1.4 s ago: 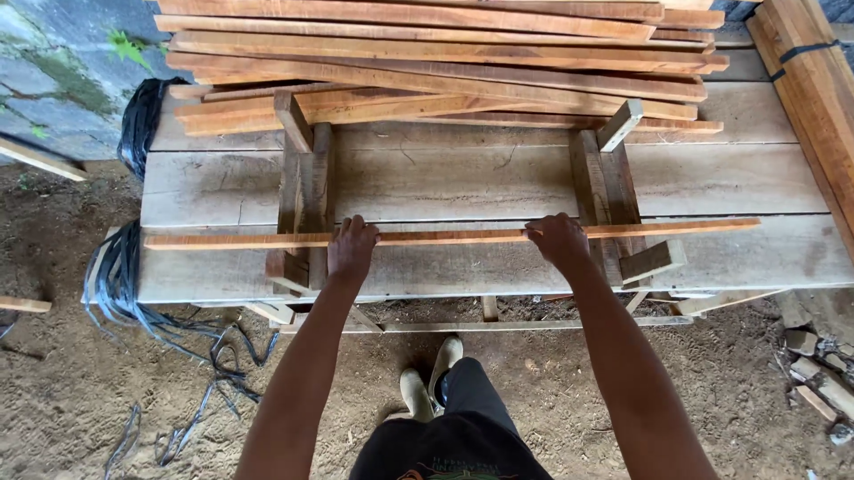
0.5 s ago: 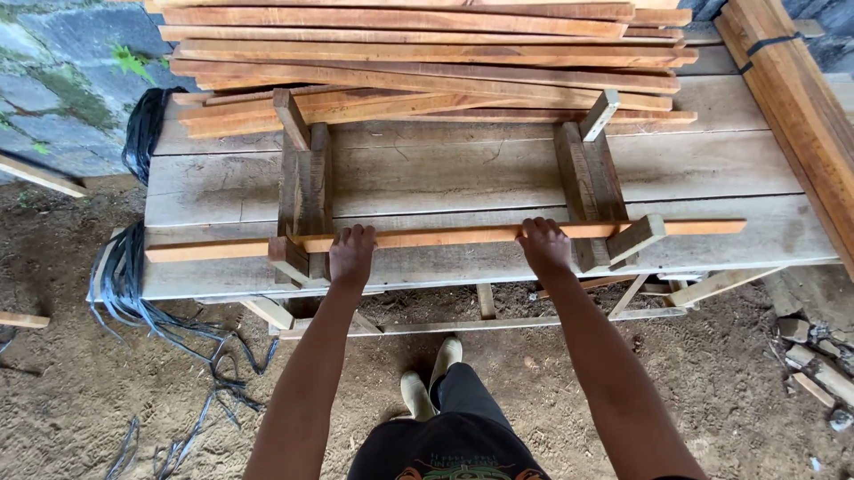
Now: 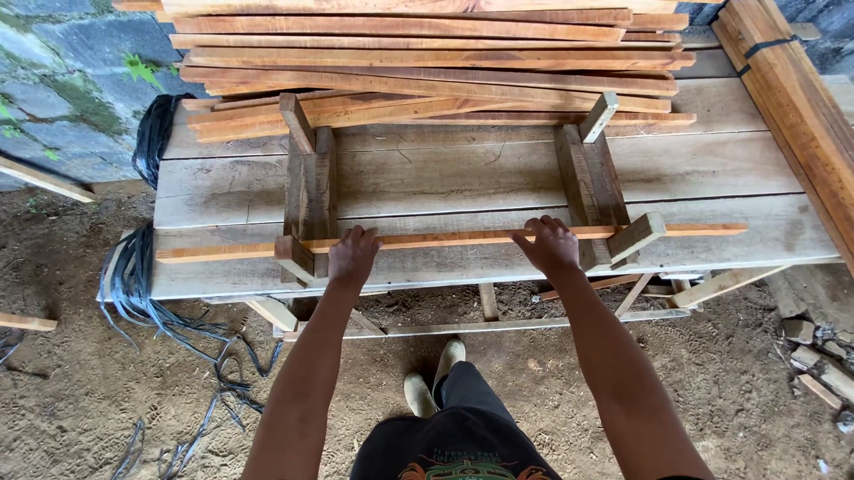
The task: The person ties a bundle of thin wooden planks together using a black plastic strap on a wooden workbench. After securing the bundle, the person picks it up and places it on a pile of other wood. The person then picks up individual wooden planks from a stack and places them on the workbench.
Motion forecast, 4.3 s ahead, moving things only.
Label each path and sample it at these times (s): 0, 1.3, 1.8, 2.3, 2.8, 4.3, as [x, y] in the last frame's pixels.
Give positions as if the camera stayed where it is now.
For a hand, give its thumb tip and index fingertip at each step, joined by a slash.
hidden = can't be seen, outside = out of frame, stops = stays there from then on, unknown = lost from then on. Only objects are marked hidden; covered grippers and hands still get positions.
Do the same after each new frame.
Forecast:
wooden plank with a dark knot: [428, 87] [428, 87] [426, 107] [428, 111] [452, 101] [442, 167]
left hand: [378, 244]/[372, 236] [370, 143]/[363, 147] [364, 98]/[366, 70] [357, 95]/[360, 68] [376, 61]/[362, 54] [378, 140]/[375, 138]
right hand: [513, 237]/[528, 229] [517, 135]/[524, 138] [511, 98]/[514, 66] [516, 93]/[520, 68] [559, 74]/[565, 59] [513, 139]/[516, 140]

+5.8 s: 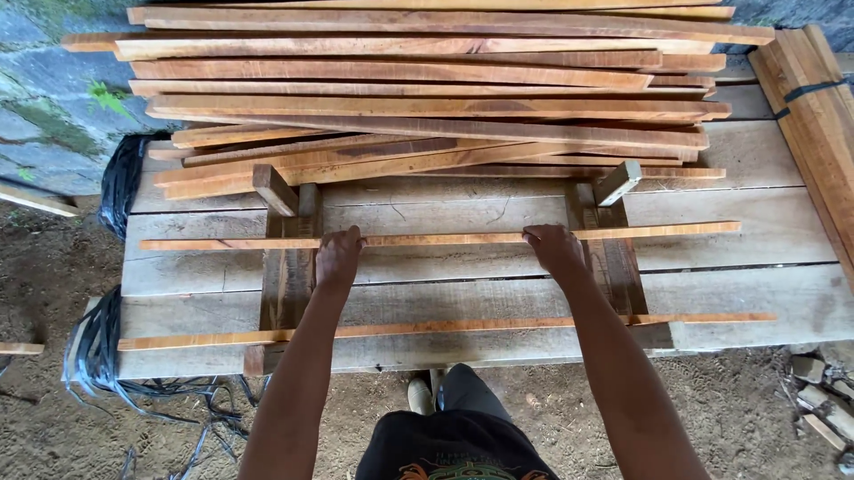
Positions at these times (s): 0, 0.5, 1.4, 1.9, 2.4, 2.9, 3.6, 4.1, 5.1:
wooden plank with a dark knot: [442, 239] [443, 247] [442, 262] [436, 276] [434, 288] [441, 294] [436, 311] [438, 316] [443, 310]
left hand: [364, 245]/[355, 244] [362, 250]/[363, 242] [360, 273]/[364, 259] [357, 297]/[360, 283] [355, 300]/[355, 286] [361, 304]/[357, 296] [364, 299]/[356, 312] [371, 305]/[359, 329] [347, 152]/[343, 140]
right hand: [527, 238]/[523, 232] [531, 247]/[527, 232] [526, 263]/[528, 253] [519, 280]/[529, 271] [515, 292]/[525, 286] [513, 299]/[522, 291] [514, 299]/[523, 303] [511, 301]/[527, 324] [526, 142]/[527, 129]

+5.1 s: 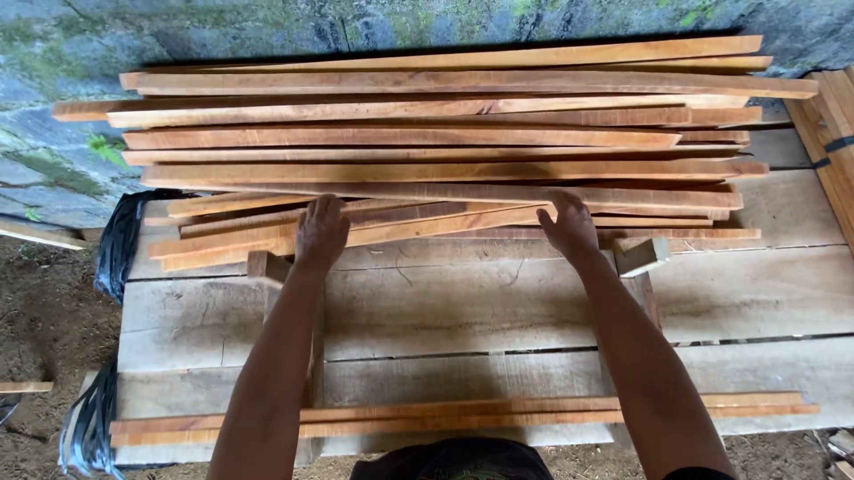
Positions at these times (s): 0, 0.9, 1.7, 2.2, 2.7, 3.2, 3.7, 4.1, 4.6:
slightly bowed orange wooden plank: [454, 171] [435, 178] [455, 271] [458, 280] [458, 297] [462, 315] [455, 325] [447, 342] [444, 357]
left hand: [345, 220]/[341, 208] [331, 194]/[313, 171] [370, 286]/[353, 273] [372, 278]/[356, 261] [365, 302]/[355, 286] [353, 329]/[351, 315] [356, 333]/[349, 337] [355, 360]/[343, 349] [355, 366]/[345, 359]
right hand: [539, 213]/[541, 197] [552, 185]/[573, 169] [540, 285]/[549, 266] [540, 276]/[544, 263] [543, 299]/[550, 282] [545, 312]/[550, 301] [546, 331]/[551, 317] [537, 341]/[550, 338] [534, 354]/[545, 351]

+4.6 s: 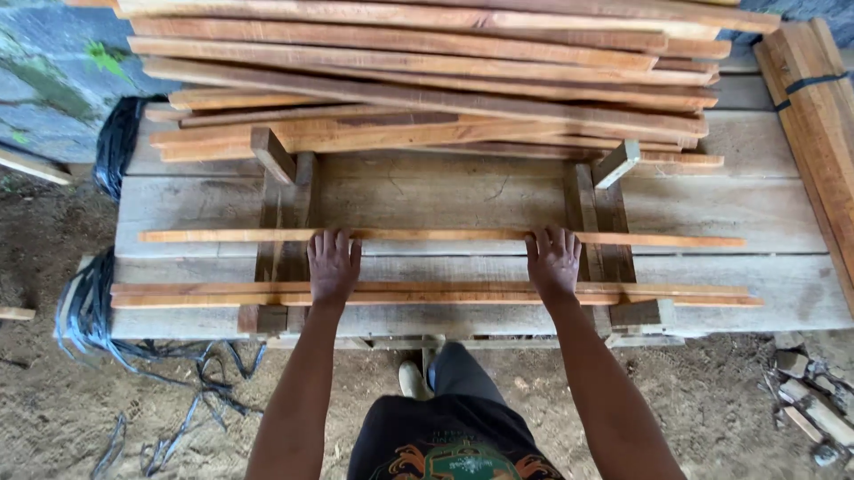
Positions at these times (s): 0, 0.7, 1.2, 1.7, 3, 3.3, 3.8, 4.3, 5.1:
slightly bowed orange wooden plank: [442, 235] [448, 253] [449, 273] [444, 276] [451, 276] stops
shorter reddish wooden plank: [396, 40] [396, 40] [396, 40] [396, 40] [396, 40] [396, 40] [399, 48] [438, 108] [440, 188]
left hand: [359, 241]/[350, 234] [370, 257]/[360, 245] [372, 253]/[360, 262] [368, 255]/[358, 268] [354, 137]/[352, 137] [331, 58]/[323, 29] [333, 57]/[318, 34] [351, 120]/[331, 109] [380, 193]/[370, 176]
right hand: [524, 239]/[534, 236] [516, 259]/[525, 245] [516, 255]/[530, 266] [515, 257]/[532, 272] [534, 128]/[538, 126] [523, 66]/[532, 31] [513, 63]/[522, 36] [525, 104]/[544, 78] [508, 195]/[524, 183]

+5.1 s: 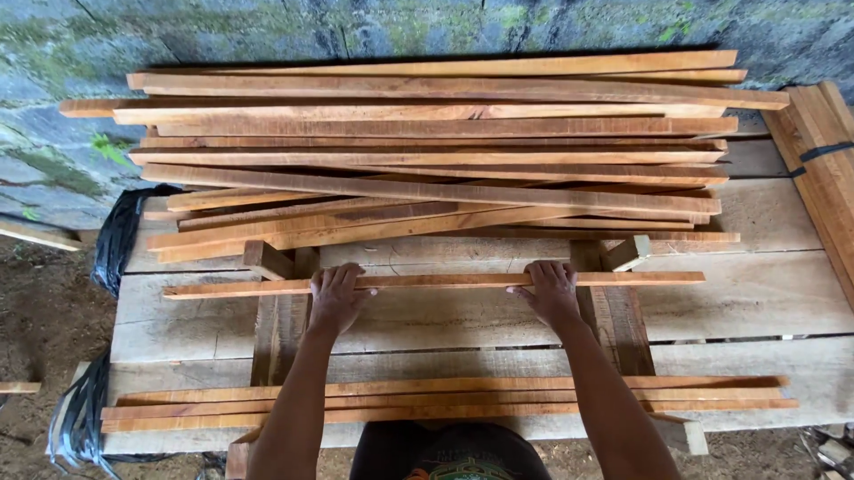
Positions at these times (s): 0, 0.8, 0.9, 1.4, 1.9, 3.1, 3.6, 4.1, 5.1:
shorter reddish wooden plank: [436, 281] [437, 295] [435, 295] [434, 311] [436, 327] [429, 355] [434, 374] stops
left hand: [372, 292]/[362, 273] [369, 301]/[359, 285] [371, 304]/[359, 286] [360, 326]/[357, 310] [357, 333]/[352, 329] [352, 352]/[353, 354] [349, 370]/[341, 379] [345, 354]/[337, 374] [324, 166]/[321, 144]
right hand: [509, 287]/[526, 272] [515, 299]/[521, 280] [514, 302]/[522, 281] [524, 312]/[532, 296] [523, 330]/[534, 317] [517, 348]/[529, 355] [542, 351]/[552, 364] [546, 336]/[555, 355] [518, 168]/[522, 142]

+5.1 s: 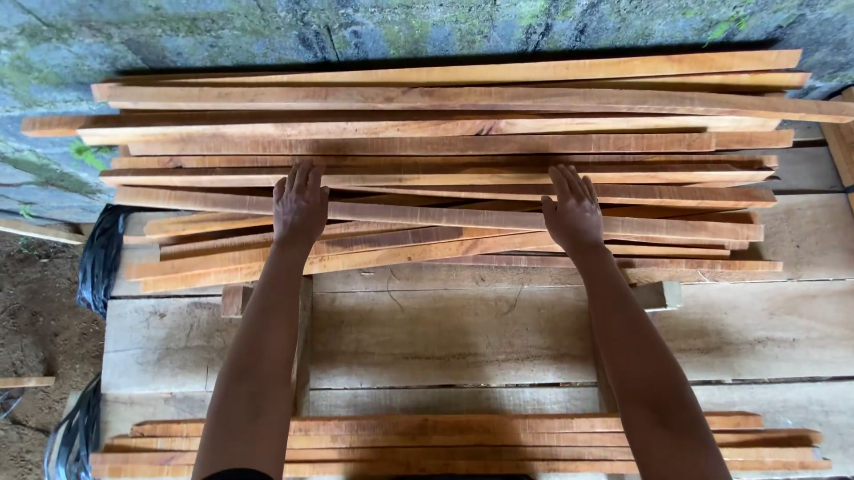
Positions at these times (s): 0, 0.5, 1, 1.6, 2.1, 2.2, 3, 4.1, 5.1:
wooden plank with a dark tip: [438, 177] [431, 176] [438, 273] [435, 318] [436, 317] [434, 327] [431, 351] [438, 391] [426, 396]
left hand: [326, 191]/[323, 168] [317, 185]/[307, 171] [306, 285]/[281, 268] [355, 331]/[334, 312] [344, 315]/[344, 305] [344, 329]/[341, 317] [326, 370]/[324, 358] [341, 383]/[342, 384] [354, 374]/[340, 373]
right hand: [545, 199]/[551, 171] [532, 179]/[557, 164] [587, 276]/[613, 260] [541, 332]/[554, 313] [542, 324]/[550, 309] [541, 336]/[549, 313] [543, 356]/[552, 346] [534, 384]/[547, 390] [527, 372]/[541, 373]

